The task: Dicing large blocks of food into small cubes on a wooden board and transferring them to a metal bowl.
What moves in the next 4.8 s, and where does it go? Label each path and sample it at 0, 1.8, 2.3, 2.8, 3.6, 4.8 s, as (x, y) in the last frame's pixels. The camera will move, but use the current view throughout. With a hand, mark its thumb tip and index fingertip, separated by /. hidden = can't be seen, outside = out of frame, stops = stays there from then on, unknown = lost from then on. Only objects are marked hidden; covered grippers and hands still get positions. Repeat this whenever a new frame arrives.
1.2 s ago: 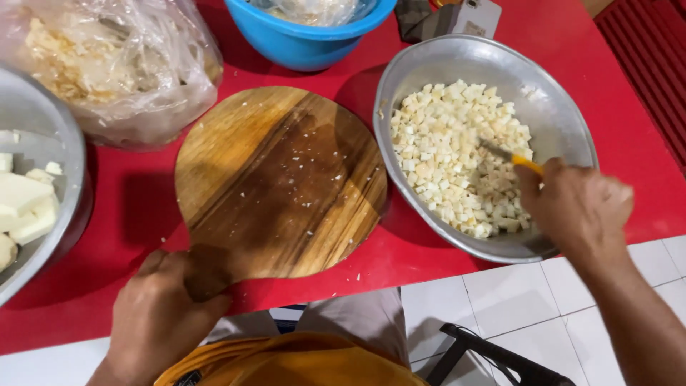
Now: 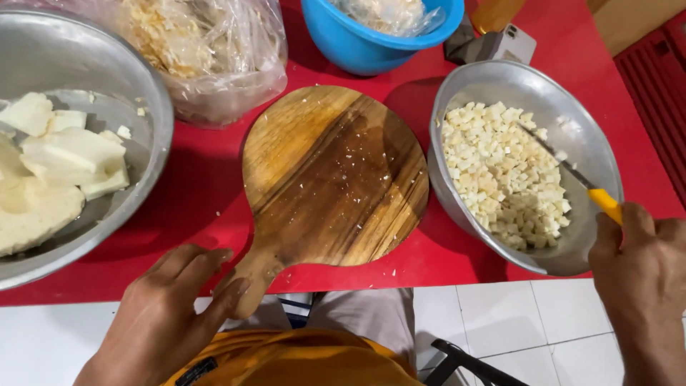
yellow-handled knife: (587, 187) hidden hidden (450, 186) (419, 207) (442, 224)
white slab of food: hidden hidden hidden hidden (246, 139) (350, 189)
left hand: (237, 287)/(226, 258) (539, 173)/(534, 177) (147, 103)/(138, 88) (141, 163)/(130, 142) (243, 124)/(259, 126) (359, 233)/(352, 188)

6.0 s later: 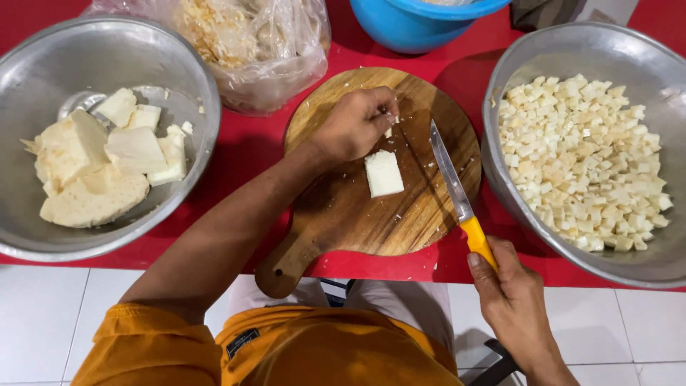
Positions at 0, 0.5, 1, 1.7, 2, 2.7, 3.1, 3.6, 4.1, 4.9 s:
yellow-handled knife: (463, 210) (461, 217) (465, 216) (417, 218) (416, 219) (413, 219) (412, 204) (409, 217) (407, 205) (403, 206)
small white food scrap: (390, 117) (492, 85) hidden hidden hidden hidden hidden hidden hidden hidden
left hand: (394, 120)/(394, 124) (490, 83)/(493, 85) (509, 88)/(495, 113) (387, 200)/(386, 172) (385, 198)/(386, 170) (387, 195)/(386, 168) (382, 197)/(384, 169) (381, 195)/(380, 172) (379, 197)/(379, 170) (372, 189)/(375, 161)
right hand: (473, 258)/(470, 244) (472, 262)/(470, 245) (474, 264)/(475, 244) (429, 281)/(435, 234) (427, 281)/(433, 234) (425, 285)/(429, 234) (429, 262)/(430, 214) (423, 279)/(426, 229) (422, 259)/(423, 211) (419, 258)/(419, 210)

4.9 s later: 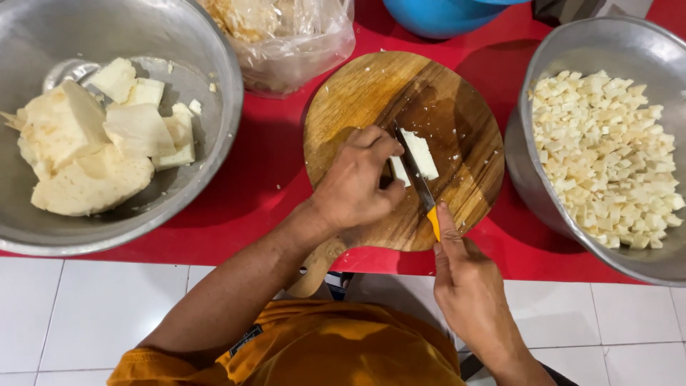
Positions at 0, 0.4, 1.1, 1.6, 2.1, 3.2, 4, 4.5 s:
yellow-handled knife: (427, 199) (429, 195) (431, 211) (427, 218) (426, 216) (415, 221) (423, 231) (416, 232)
white slab of food: (414, 158) (415, 156) (420, 156) (420, 156) (420, 156) (420, 156) (433, 170) (433, 169)
left hand: (397, 181)/(400, 152) (383, 147)/(394, 128) (365, 180)/(374, 162) (381, 176)/(378, 174) (378, 182)/(376, 168) (369, 184)/(363, 172) (431, 201)/(432, 158) (418, 150)/(419, 162)
right hand: (441, 253)/(444, 205) (444, 245)/(448, 198) (447, 266)/(450, 220) (446, 280)/(448, 233) (446, 276)/(447, 232) (438, 280)/(437, 236) (445, 283)/(441, 237) (439, 285)/(436, 238)

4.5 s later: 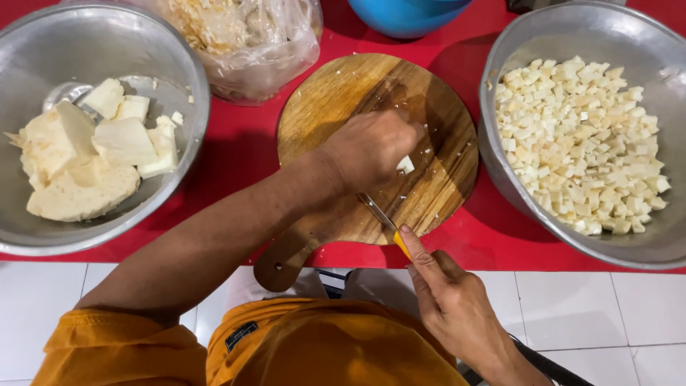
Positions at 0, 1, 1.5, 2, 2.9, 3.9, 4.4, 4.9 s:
yellow-handled knife: (389, 225) (396, 219) (386, 218) (384, 221) (383, 208) (385, 218) (397, 194) (398, 192)
white slab of food: (405, 163) (389, 150) (389, 150) (389, 150) (389, 150) (406, 160) (388, 148) (388, 148)
left hand: (388, 145)/(390, 157) (340, 182)/(338, 184) (340, 181)/(340, 174) (330, 187)/(330, 186) (333, 185)/(332, 171) (397, 132)/(407, 126) (338, 160)/(347, 159) (352, 187)/(349, 177)
right hand: (415, 277)/(407, 229) (424, 277)/(414, 230) (411, 275)/(404, 230) (410, 276)/(401, 232) (407, 260)/(398, 217) (411, 269)/(400, 224) (417, 242)/(411, 198) (422, 241)/(416, 197)

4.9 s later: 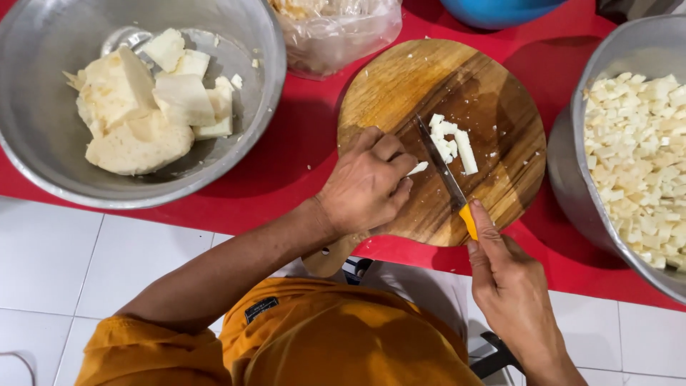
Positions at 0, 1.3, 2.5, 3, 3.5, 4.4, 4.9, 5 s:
yellow-handled knife: (456, 194) (439, 215) (427, 223) (420, 221) (441, 217) (451, 199) (444, 218) (441, 217)
left hand: (408, 182)/(406, 171) (400, 181)/(394, 167) (386, 183)/(378, 174) (381, 189)/(371, 177) (432, 169)/(425, 148) (400, 153)/(412, 157) (399, 170)/(392, 166) (401, 169)/(394, 167)
right hand: (472, 249)/(476, 203) (456, 278)/(459, 231) (443, 284)/(446, 236) (439, 284)/(440, 236) (452, 263)/(456, 216) (465, 250)/(466, 203) (461, 278)/(465, 233) (458, 280)/(460, 231)

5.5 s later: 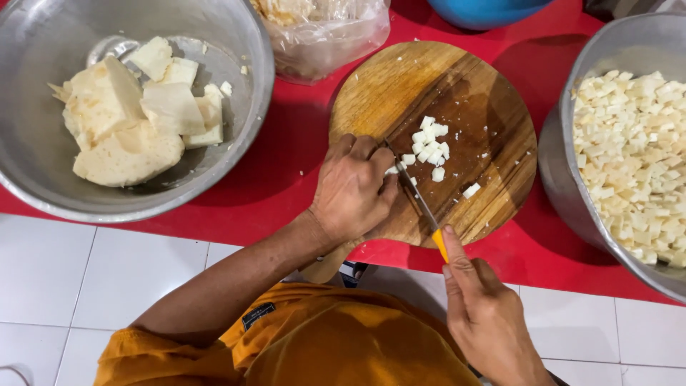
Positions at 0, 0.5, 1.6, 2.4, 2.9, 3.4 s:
yellow-handled knife: (430, 218) (428, 214) (441, 199) (523, 209) (531, 227) (560, 270)
round wooden cutting board: (431, 147) (431, 147) (431, 147) (437, 148) (426, 147) (364, 203)
white slab of food: (430, 146) (430, 146) (430, 146) (430, 146) (430, 146) (392, 190)
left hand: (391, 174)/(382, 168) (380, 180)/(372, 171) (395, 164)/(387, 160) (382, 241)/(368, 169) (320, 241)/(315, 170) (239, 310)/(235, 244)
right hand: (448, 279)/(450, 232) (448, 275)/(449, 230) (456, 250)/(464, 203) (531, 261)/(554, 229) (539, 285)/(555, 247) (582, 340)/(613, 282)

